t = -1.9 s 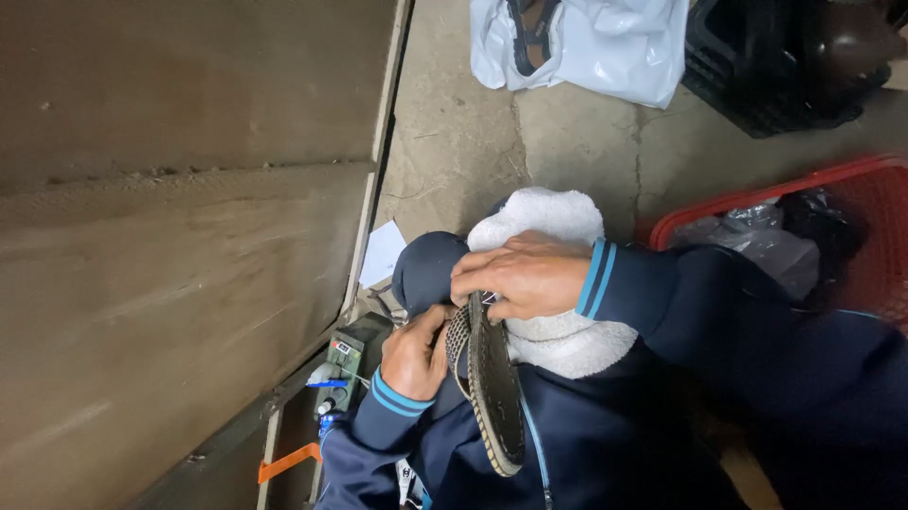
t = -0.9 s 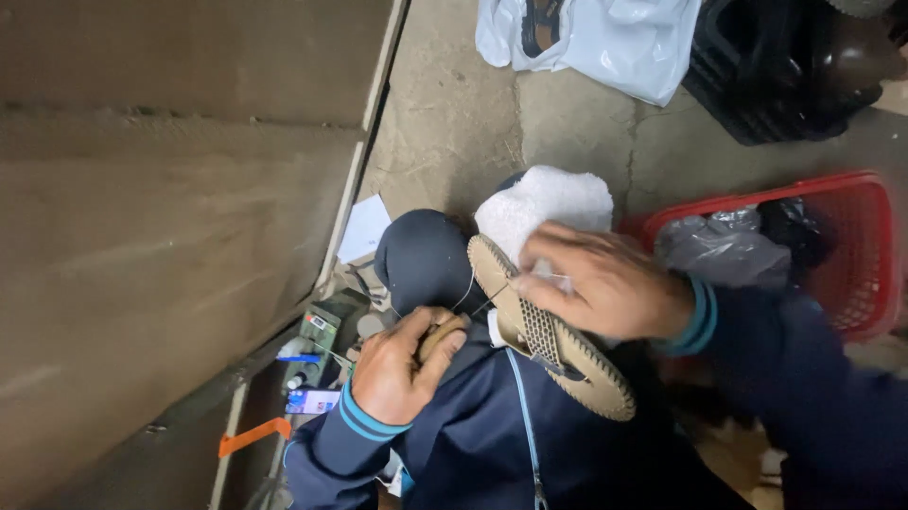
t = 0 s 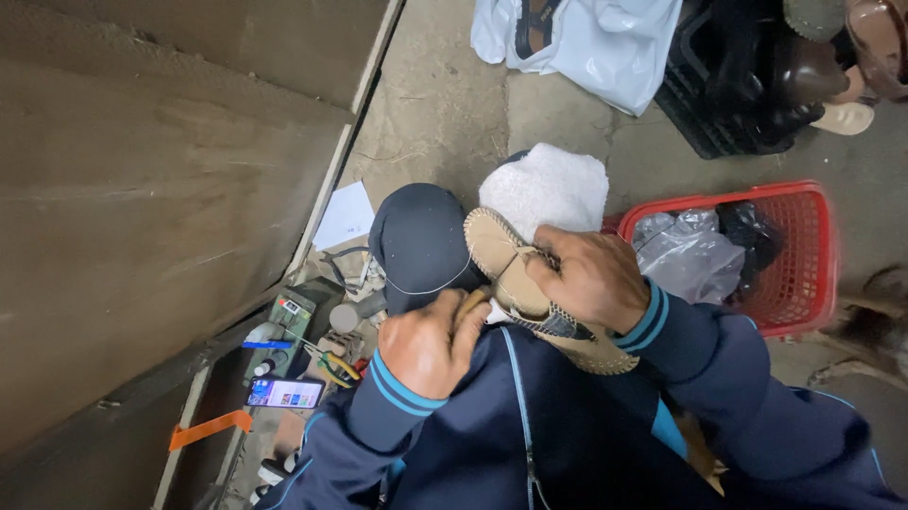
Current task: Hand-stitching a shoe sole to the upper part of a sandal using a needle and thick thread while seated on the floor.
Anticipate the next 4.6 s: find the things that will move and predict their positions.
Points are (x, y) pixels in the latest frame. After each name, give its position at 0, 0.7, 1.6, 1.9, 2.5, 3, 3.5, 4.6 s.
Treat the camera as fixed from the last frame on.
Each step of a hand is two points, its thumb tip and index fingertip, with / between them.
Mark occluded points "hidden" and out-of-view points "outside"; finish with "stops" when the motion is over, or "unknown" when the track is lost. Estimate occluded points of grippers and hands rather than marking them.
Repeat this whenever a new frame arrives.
tan flip-flop sandal with woven strap: (546, 295) (544, 298) (524, 307) (524, 307) (552, 292) (557, 278) (556, 273) (497, 293)
wooden-handled stitching awl: (475, 299) (387, 337) (440, 321) (444, 320) (474, 334) (460, 306) hidden hidden
thick white thread: (433, 288) (465, 279) (464, 286) (466, 288) (488, 315) (477, 275) (432, 280) (434, 273)
left hand: (484, 311)/(463, 305) (406, 339)/(397, 328) (448, 328)/(431, 351) (436, 334)/(461, 323) (481, 338)/(502, 355) (466, 307)/(485, 322) (523, 324)/(538, 332) (456, 300)/(431, 331)
right hand: (526, 255)/(550, 268) (531, 262)/(552, 265) (629, 338)/(627, 349) (610, 406)/(608, 353) (615, 331)/(610, 308) (624, 301)/(619, 302) (616, 284)/(610, 279) (523, 337)/(520, 310)

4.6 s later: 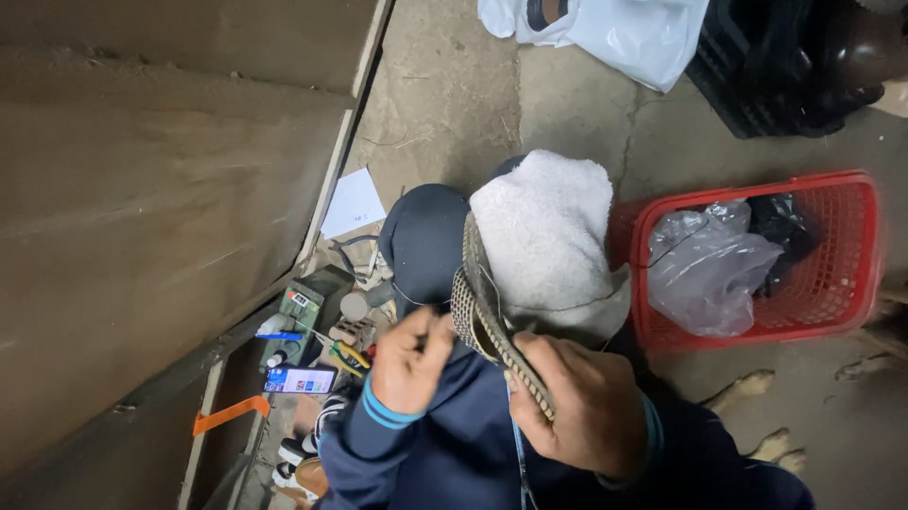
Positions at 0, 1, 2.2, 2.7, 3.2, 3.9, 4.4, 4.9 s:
tan flip-flop sandal with woven strap: (491, 320) (481, 329) (492, 309) (495, 313) (479, 324) (479, 324) (482, 321) (518, 326)
wooden-handled stitching awl: hidden (399, 296) (449, 267) (445, 269) hidden hidden hidden hidden
thick white thread: (423, 302) (440, 290) (811, 388) (779, 324) (446, 280) (515, 283) (499, 283) (409, 299)
left hand: (450, 321)/(425, 353) (421, 299)/(408, 331) (459, 261)/(462, 255) (461, 259)/(461, 265) (348, 334)/(351, 353) (442, 298)/(445, 263) (454, 304)/(462, 303) (473, 309)/(483, 298)
right hand: (515, 374)/(513, 344) (600, 319)/(586, 330) unknown

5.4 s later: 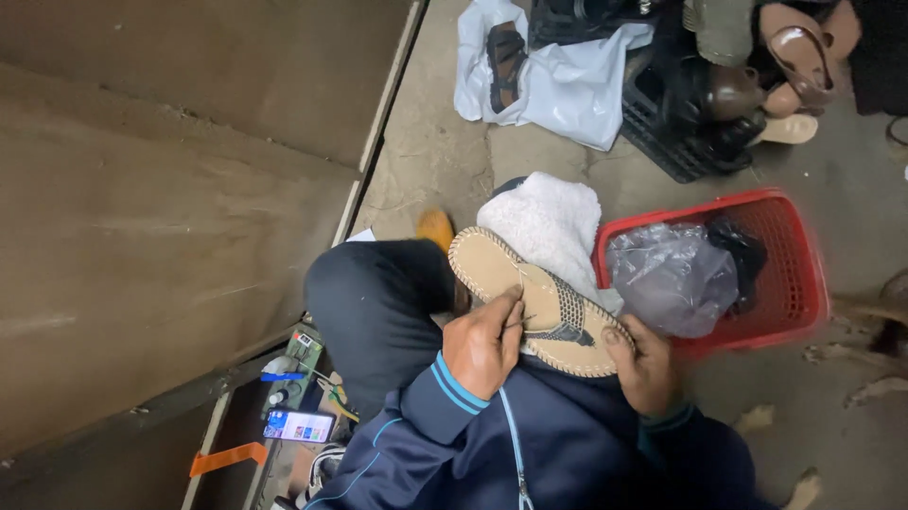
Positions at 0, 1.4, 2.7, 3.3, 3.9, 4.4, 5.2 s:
tan flip-flop sandal with woven strap: (539, 303) (555, 315) (564, 292) (567, 300) (562, 285) (558, 281) (456, 267)
left hand: (513, 315)/(517, 288) (523, 313)/(529, 288) (503, 263)/(507, 239) (497, 265)/(505, 245) (493, 258)/(503, 249) (484, 255)/(498, 249) (428, 277)/(427, 293)
right hand: (608, 334)/(617, 354) (568, 376)/(593, 377) (620, 308)/(619, 294) (621, 303)/(627, 295) (571, 298)/(594, 274) (565, 303)/(589, 274) (474, 295)/(450, 254)

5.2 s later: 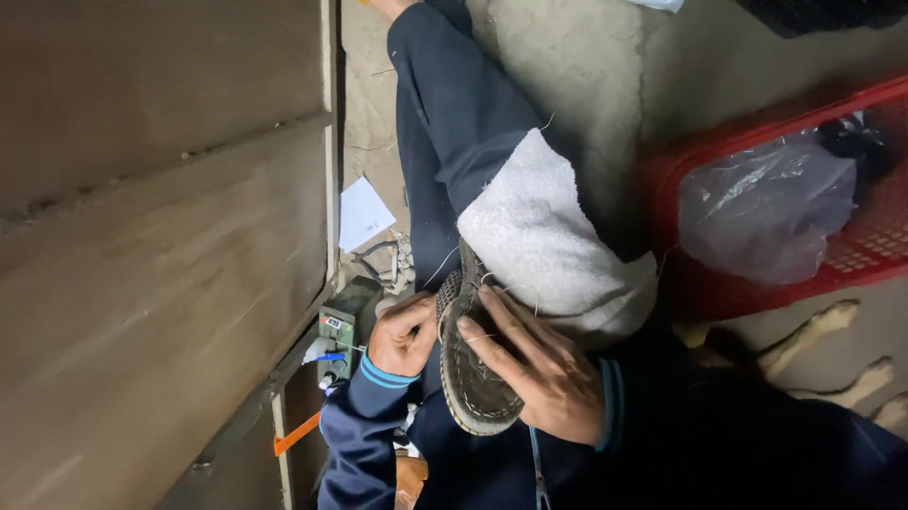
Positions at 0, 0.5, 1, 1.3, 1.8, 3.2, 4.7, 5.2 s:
tan flip-flop sandal with woven strap: (475, 347) (489, 338) (497, 332) (498, 334) (501, 336) (499, 336) (443, 328) (471, 330)
thick white thread: (443, 262) (443, 262) (443, 262) (443, 262) (443, 262) (443, 262) (625, 208) (485, 279)
left hand: (442, 311)/(444, 322) (454, 302)/(470, 287) (456, 300)/(472, 286) (459, 299)/(473, 279) (460, 298)/(475, 298) (467, 287)/(478, 278) (456, 299)/(453, 279) (466, 299)/(464, 281)
right hand: (504, 350)/(464, 323) (502, 347)/(475, 313) (514, 332)/(480, 310) (513, 337)/(479, 313) (512, 330)/(479, 315) (517, 338)/(481, 315) (639, 205)/(665, 166) (497, 300)/(502, 296)

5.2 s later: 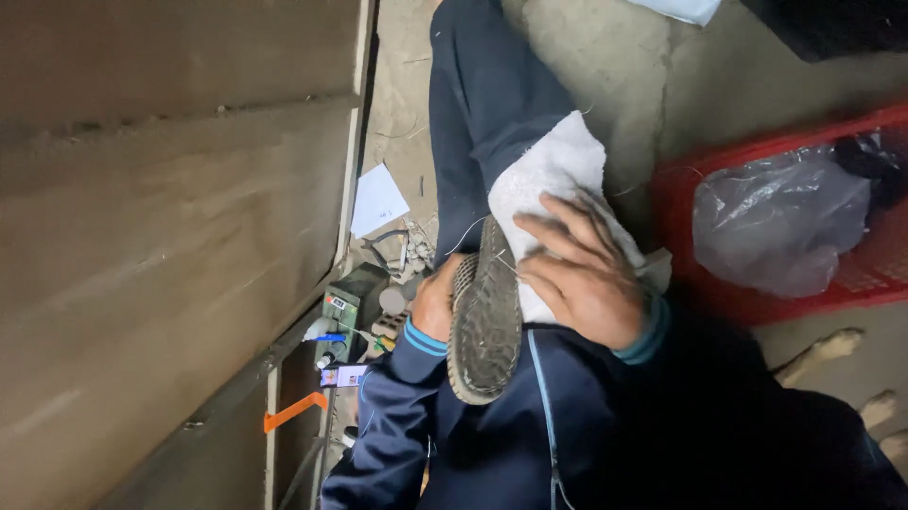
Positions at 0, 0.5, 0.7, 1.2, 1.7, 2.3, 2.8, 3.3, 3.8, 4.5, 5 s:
tan flip-flop sandal with woven strap: (485, 315) (506, 301) (508, 298) (506, 289) (500, 301) (502, 297) (503, 299) (501, 302) (507, 305) (555, 292) (564, 288)
thick white thread: (505, 264) (518, 238) (518, 234) (514, 231) (506, 240) (500, 247) (469, 233) (469, 231) (465, 239) (475, 231) (475, 231)
left hand: (482, 284)/(483, 265) (488, 265)/(481, 237) (482, 260)/(478, 234) (468, 255)/(476, 229) (461, 268)/(470, 244) (465, 266)/(463, 277) (465, 262)/(475, 250) (463, 264)/(468, 262) (464, 264)/(460, 283) (484, 284)/(475, 278) (490, 289)/(480, 296)
right hand: (519, 277)/(525, 274) (535, 244)/(528, 237) (529, 236)/(523, 232) (536, 241)/(516, 214) (529, 234)/(510, 205) (523, 246)/(483, 223) (526, 229)/(449, 232) (518, 223)/(454, 231) (506, 240)/(455, 246) (530, 268)/(521, 236) (543, 258)/(532, 236)

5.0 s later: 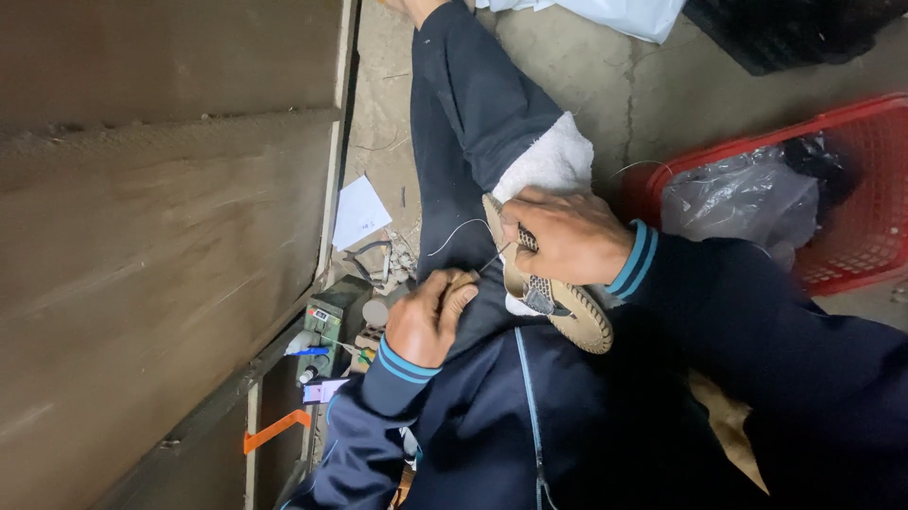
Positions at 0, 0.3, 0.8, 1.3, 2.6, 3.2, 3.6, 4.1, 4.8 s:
tan flip-flop sandal with woven strap: (546, 280) (552, 274) (548, 275) (549, 273) (549, 272) (547, 274) (497, 288) (495, 291) (497, 296)
wooden-handled stitching awl: (461, 282) (434, 306) (441, 307) (465, 305) (487, 263) (427, 270) (416, 309) (422, 304) hidden
thick white thread: (460, 228) (460, 228) (468, 234) (469, 235) (471, 231) (472, 244) (450, 261) (456, 282) (458, 277)
left hand: (475, 284)/(465, 292) (427, 299)/(435, 322) (430, 294)/(453, 297) (471, 289)/(492, 282) (500, 265)/(502, 276) (456, 252)/(459, 258) (425, 278)/(437, 277) (452, 295)/(450, 308) (449, 284)/(454, 305)
right hand: (525, 252)/(513, 231) (531, 245)/(523, 229) (522, 245)/(509, 215) (522, 246)/(511, 206) (521, 244)/(510, 209) (517, 248)/(508, 208) (497, 238)/(497, 227) (515, 275)/(562, 303) (501, 339)/(504, 281)

